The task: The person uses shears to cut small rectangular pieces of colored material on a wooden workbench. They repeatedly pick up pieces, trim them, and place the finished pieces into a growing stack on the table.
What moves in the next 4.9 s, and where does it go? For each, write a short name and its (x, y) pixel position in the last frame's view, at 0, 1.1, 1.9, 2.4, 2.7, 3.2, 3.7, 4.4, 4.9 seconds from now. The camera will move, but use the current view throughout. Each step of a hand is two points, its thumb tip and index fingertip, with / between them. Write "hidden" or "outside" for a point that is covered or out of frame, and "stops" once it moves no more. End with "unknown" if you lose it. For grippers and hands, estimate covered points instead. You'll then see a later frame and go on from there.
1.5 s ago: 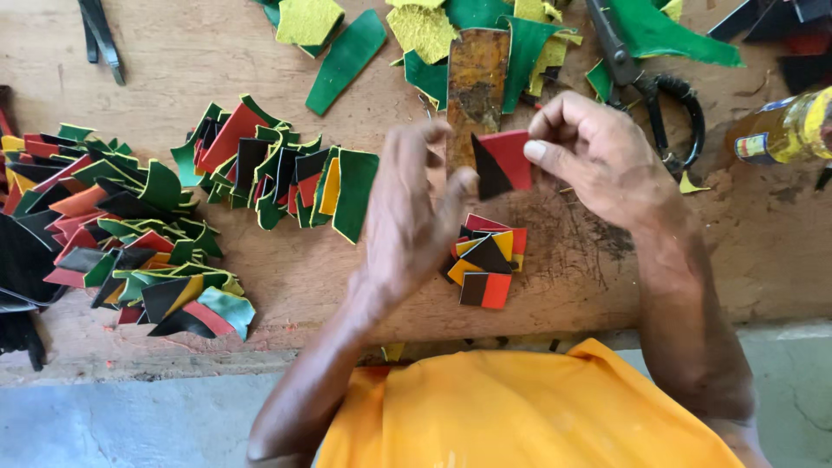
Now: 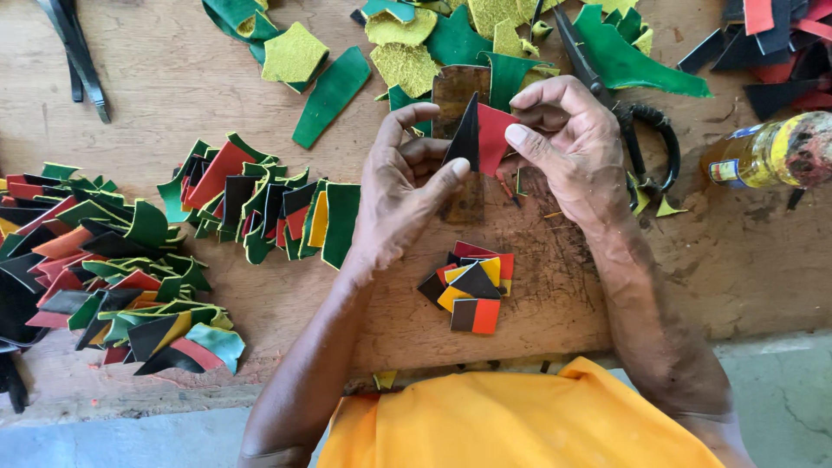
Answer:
red and black leather piece: (480, 137) (477, 136) (471, 144) (463, 155) (466, 159) (470, 154) (473, 154) (491, 187) (447, 134)
stained brown rectangular template: (459, 140) (459, 140) (466, 150) (475, 170) (475, 168) (483, 153) (486, 153) (500, 206) (463, 139)
left hand: (462, 164)/(434, 111) (412, 133)/(403, 111) (460, 168)/(449, 132) (458, 180)/(447, 121) (449, 163)/(451, 124) (461, 169)/(461, 121) (459, 161)/(462, 118) (486, 204)/(499, 182) (451, 145)/(443, 114)
right hand: (510, 131)/(518, 102) (506, 145)/(505, 136) (502, 156)/(501, 147) (496, 157)/(496, 129) (493, 170)/(495, 125) (497, 143)/(508, 127) (501, 145)/(513, 130) (592, 84)/(577, 72) (488, 93)/(540, 40)

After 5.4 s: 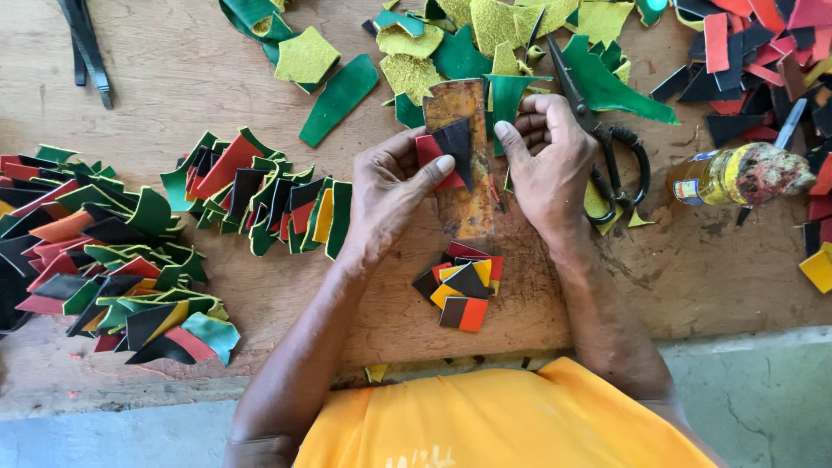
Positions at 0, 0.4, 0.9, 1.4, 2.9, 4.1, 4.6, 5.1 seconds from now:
red and black leather piece: (445, 155) (436, 154) (422, 157) (420, 156) (440, 158) (421, 160) (424, 160) (444, 186)
stained brown rectangular template: (463, 159) (450, 159) (427, 163) (427, 162) (459, 162) (434, 174) (438, 169) (474, 216)
tapered green leather piece: (507, 97) (507, 97) (520, 101) (518, 100) (480, 156) (462, 163) (474, 152) (487, 154)
left hand: (446, 161)/(436, 128) (440, 160)/(431, 128) (430, 160)/(428, 136) (429, 159)/(423, 134) (442, 165)/(436, 141) (448, 173)/(427, 151) (449, 172)/(430, 138) (470, 172)/(469, 152)
right hand: (494, 117)/(519, 99) (496, 130)/(518, 115) (519, 131)/(531, 114) (515, 127)/(524, 115) (477, 141)/(488, 127) (575, 123)/(556, 113) (492, 163)/(495, 144) (568, 160)/(584, 139)

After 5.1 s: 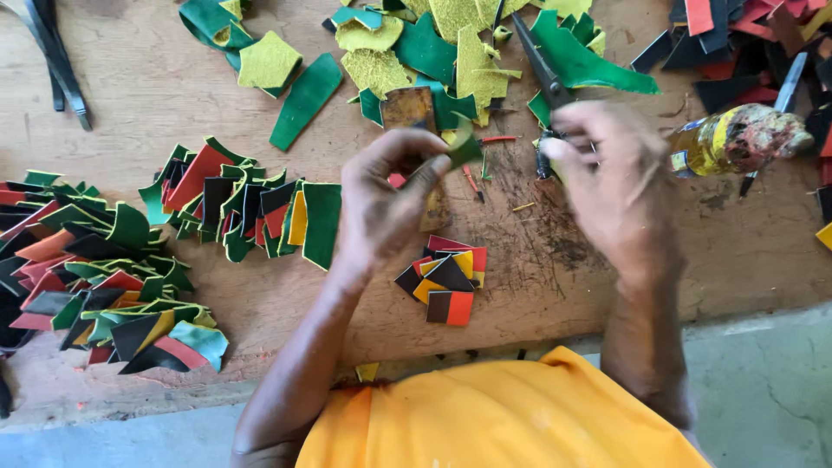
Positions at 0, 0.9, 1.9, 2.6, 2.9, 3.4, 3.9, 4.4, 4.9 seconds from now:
red and black leather piece: (399, 177) (399, 177) (399, 177) (399, 177) (399, 177) (399, 177) (399, 177) (399, 177) (399, 160)
tapered green leather piece: (464, 144) (476, 58) (466, 59) (481, 80) (485, 80) (503, 103) (442, 107) (462, 118) (443, 118)
black-handled shears: (559, 101) (504, 168) (498, 168) (504, 168) (504, 166) (513, 176) (560, 115) stops
left hand: (448, 164)/(445, 144) (475, 90)/(468, 46) (476, 103)/(458, 32) (489, 121)/(476, 52) (492, 124)/(479, 53) (503, 142)/(499, 82) (426, 133)/(397, 64) (413, 170)/(385, 108) (400, 145)/(387, 133)
right hand: (546, 143)/(560, 119) (490, 245)/(476, 193) (477, 223)/(480, 216) (480, 212)/(482, 207) (478, 211)/(486, 205) (486, 201)/(493, 208) (553, 159)/(621, 104) (481, 121)/(494, 99) (462, 132)/(461, 114)

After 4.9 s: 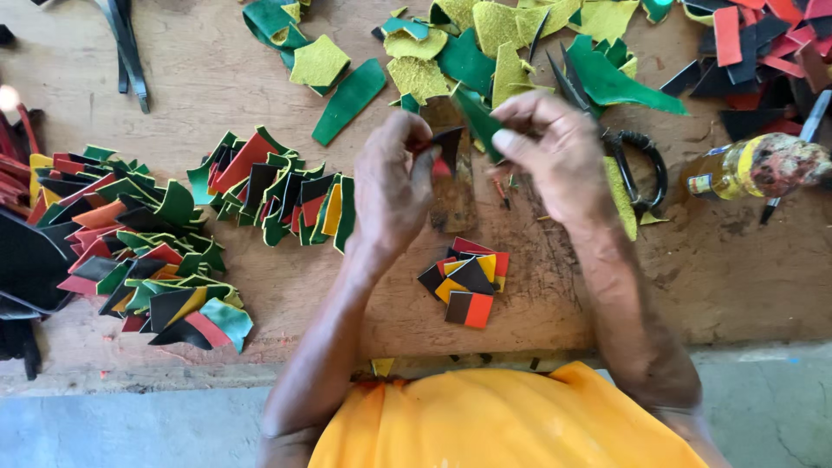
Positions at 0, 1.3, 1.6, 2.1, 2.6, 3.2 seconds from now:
red and black leather piece: (442, 151) hidden (342, 212) stops
tapered green leather piece: (480, 122) (362, 203) (358, 218) (350, 242) stops
yellow and black leather piece: (473, 273) (473, 273) (473, 273) (483, 271) (488, 271) (517, 190)
left hand: (435, 146)/(425, 134) (351, 197)/(345, 175) (416, 224)/(414, 199) (453, 226)/(455, 214) (459, 220)/(461, 211) (504, 186)/(504, 162)
right hand: (496, 138)/(496, 121) (377, 199)/(364, 160) (460, 258)/(446, 244) (485, 283)/(480, 257) (491, 273)/(490, 241) (550, 199)/(549, 189)

